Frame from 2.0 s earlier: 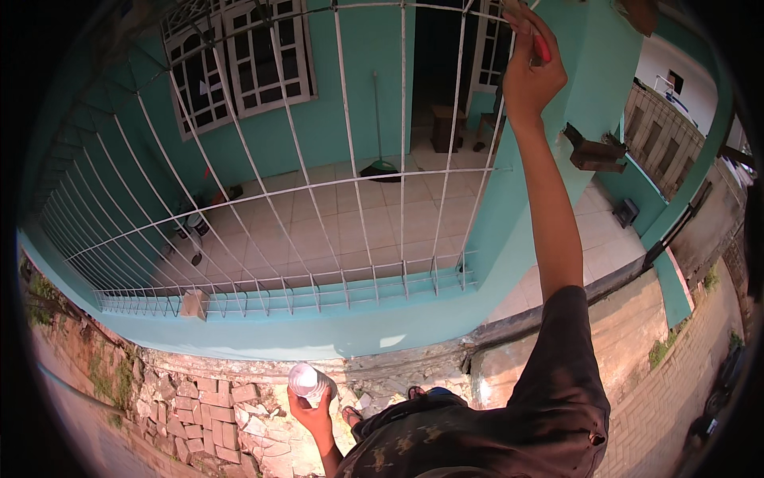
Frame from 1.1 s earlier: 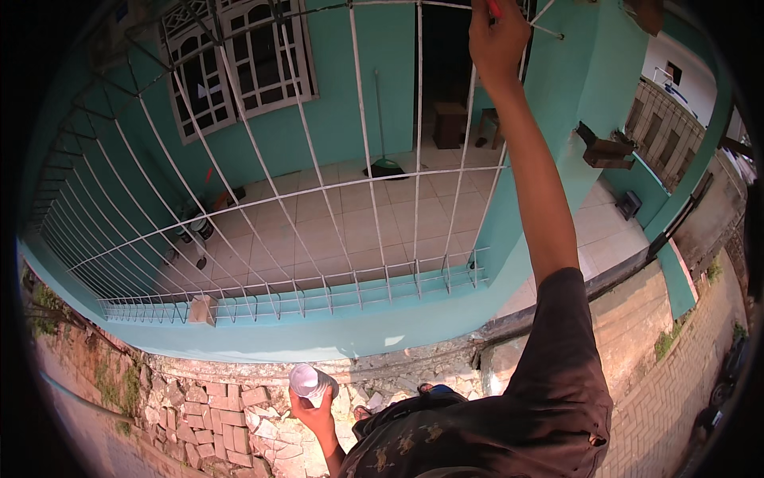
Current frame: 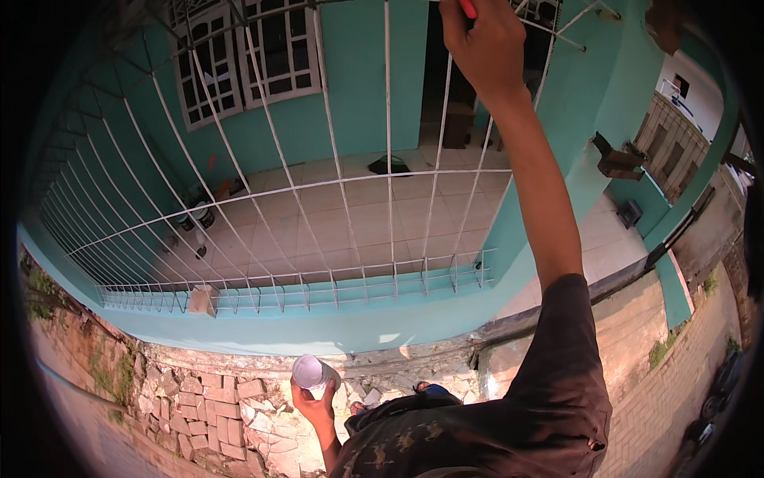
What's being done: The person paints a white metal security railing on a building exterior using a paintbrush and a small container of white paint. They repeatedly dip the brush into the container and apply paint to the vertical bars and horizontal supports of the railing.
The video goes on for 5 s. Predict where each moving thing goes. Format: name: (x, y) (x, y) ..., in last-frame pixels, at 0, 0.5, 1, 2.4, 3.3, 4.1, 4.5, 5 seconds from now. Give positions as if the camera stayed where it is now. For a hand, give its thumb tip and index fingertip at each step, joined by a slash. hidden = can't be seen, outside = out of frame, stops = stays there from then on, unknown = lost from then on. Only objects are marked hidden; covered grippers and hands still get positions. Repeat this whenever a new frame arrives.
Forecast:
red-handled paintbrush: (466, 6) (443, 1) outside outside outside outside outside (371, 21)
small cup of white paint: (312, 374) (295, 381) (299, 379) (286, 371) (284, 360) stops
left hand: (332, 383)/(298, 366) (314, 386)/(279, 376) (316, 386)/(284, 373) (302, 379)/(273, 363) (300, 371)/(270, 351) (309, 373)/(281, 357) stops
right hand: outside outside outside outside outside outside (414, 7)/outside (380, 30)/(375, 9)

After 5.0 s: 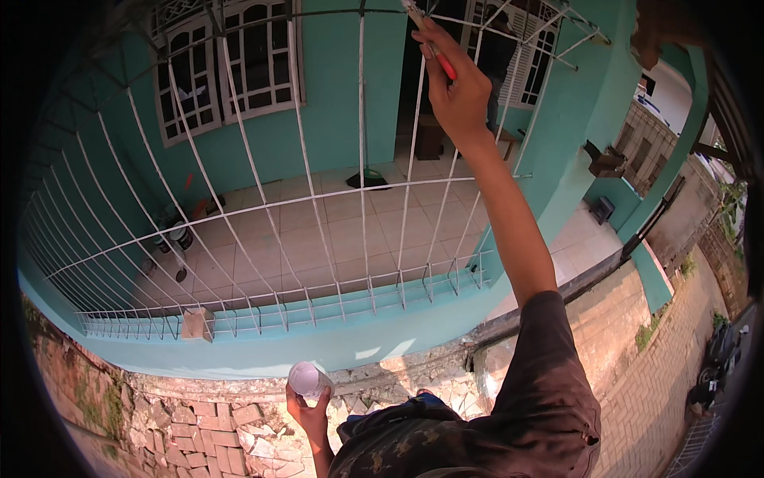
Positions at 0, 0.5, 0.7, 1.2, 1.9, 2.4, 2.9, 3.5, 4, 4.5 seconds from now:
red-handled paintbrush: (427, 38) (453, 31) (451, 37) (458, 39) (508, 32) (499, 42) (475, 54) (405, 61) (413, 333) (453, 322)
small cup of white paint: (308, 381) (298, 386) (299, 385) (295, 390) (298, 389) (297, 389) (293, 392) (301, 395) (330, 395) (380, 365)
left hand: (327, 390)/(296, 375) (316, 396)/(283, 381) (317, 394)/(284, 381) (315, 398)/(282, 387) (318, 397)/(288, 385) (316, 400)/(280, 384) (312, 398)/(279, 386) (320, 401)/(289, 391) (344, 396)/(319, 388) (401, 371)/(372, 356)
right hand: (435, 48)/(433, 28) (448, 40)/(448, 17) (454, 57)/(457, 28) (461, 59)/(464, 38) (502, 42)/(505, 26) (499, 57)/(500, 42) (471, 61)/(476, 45) (398, 87)/(401, 66) (416, 343)/(413, 333) (455, 324)/(453, 318)

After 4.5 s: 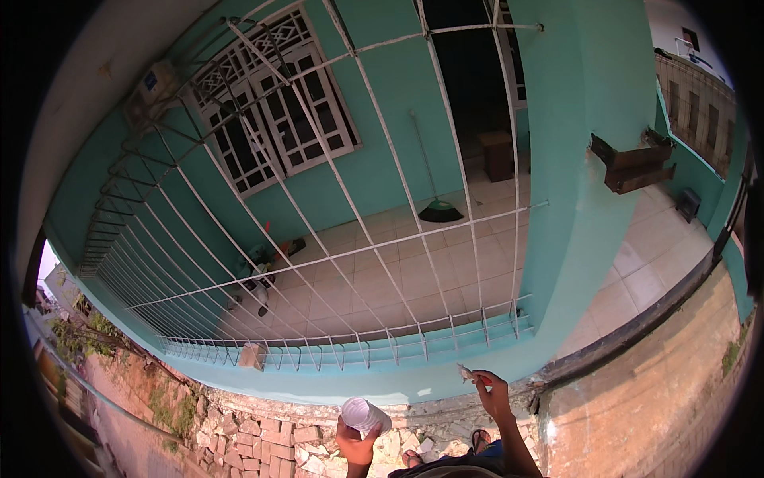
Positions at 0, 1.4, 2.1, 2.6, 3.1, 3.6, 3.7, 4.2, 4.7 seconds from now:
red-handled paintbrush: (475, 378) (444, 387) (346, 425) (353, 411) (429, 392) (461, 392) (449, 385) (348, 414) (330, 424)
small cup of white paint: (362, 416) (352, 447) (272, 464) (278, 445) (312, 428) (335, 417) (340, 416) (316, 416) (311, 423)
left hand: (381, 425)/(356, 407) (370, 453)/(345, 441) (285, 467)/(265, 457) (291, 449)/(266, 440) (329, 435)/(300, 420) (350, 428)/(329, 406) (350, 428)/(332, 403) (315, 427)/(306, 402) (312, 435)/(304, 409)
right hand: (477, 380)/(476, 373) (450, 384)/(447, 382) (347, 428)/(344, 424) (350, 415)/(351, 411) (429, 394)/(430, 390) (472, 392)/(469, 388) (472, 386)/(468, 379) (367, 420)/(369, 410) (343, 432)/(352, 424)

